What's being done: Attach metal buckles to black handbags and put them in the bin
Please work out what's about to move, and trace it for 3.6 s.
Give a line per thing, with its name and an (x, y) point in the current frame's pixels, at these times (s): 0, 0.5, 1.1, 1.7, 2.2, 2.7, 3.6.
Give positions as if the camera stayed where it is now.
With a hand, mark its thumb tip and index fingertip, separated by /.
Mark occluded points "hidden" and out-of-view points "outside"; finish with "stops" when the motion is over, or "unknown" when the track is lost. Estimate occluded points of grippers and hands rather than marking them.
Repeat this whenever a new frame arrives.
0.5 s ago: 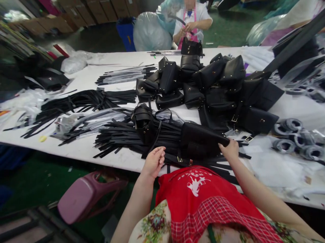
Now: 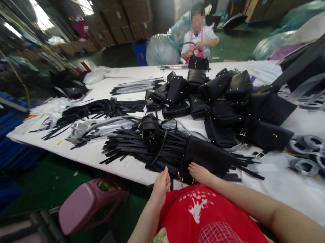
black handbag with gold clasp: (208, 160) (215, 170) (233, 168) (232, 172) stops
left hand: (167, 168)/(165, 180) (164, 169)/(163, 168) (213, 174)/(208, 182) (210, 193)/(204, 181) (207, 190)/(206, 189) (203, 190)/(201, 193) (176, 162)/(173, 161)
right hand: (192, 176)/(189, 176) (198, 149)/(204, 153) (208, 146)/(217, 158) (216, 201)/(213, 195) (211, 199)/(209, 193) (212, 197)/(207, 192) (212, 179)/(208, 173)

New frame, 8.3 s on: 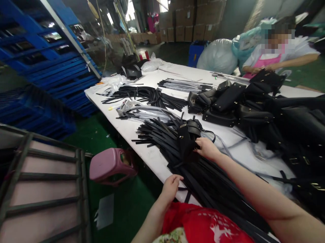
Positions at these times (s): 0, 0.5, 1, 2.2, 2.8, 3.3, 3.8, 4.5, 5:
small black handbag with handles and straps: (189, 137) (229, 183) (247, 196) hidden hidden hidden hidden hidden hidden
black handbag with gold clasp: hidden hidden hidden (294, 223) (266, 223) (272, 230) (280, 222) (279, 226) (282, 227)
left hand: (180, 175)/(182, 179) (209, 179)/(209, 181) (213, 184)/(209, 187) (278, 229)/(258, 235) (251, 216)/(235, 228) outside outside outside outside
right hand: (195, 151)/(196, 151) (245, 215)/(242, 216) (291, 205)/(283, 200) (256, 217)/(259, 223) (236, 218)/(232, 222) outside/(233, 210) (272, 232)/(260, 225) (250, 242)/(250, 238) (256, 236)/(252, 229)

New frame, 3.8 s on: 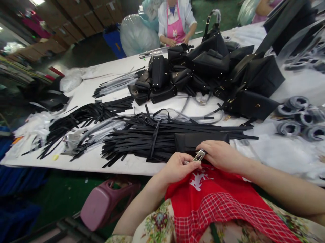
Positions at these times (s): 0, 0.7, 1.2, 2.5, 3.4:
black handbag with gold clasp: (202, 144) (203, 147) (203, 146) (208, 124) (222, 162)
left hand: (199, 161)/(198, 165) (202, 170)/(201, 165) (196, 176)/(193, 176) (169, 149)/(171, 148) (205, 159)/(202, 153)
right hand: (202, 153)/(198, 153) (195, 169)/(197, 166) (198, 162)/(196, 160) (214, 122)/(217, 118) (211, 139)/(219, 147)

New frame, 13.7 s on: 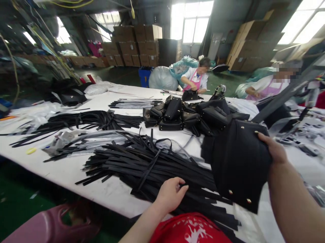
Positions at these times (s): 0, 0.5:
black handbag with gold clasp: (240, 162) (203, 140)
left hand: (186, 185)/(185, 183) (150, 209)/(156, 206)
right hand: (255, 136)/(248, 135) (174, 182)/(173, 183)

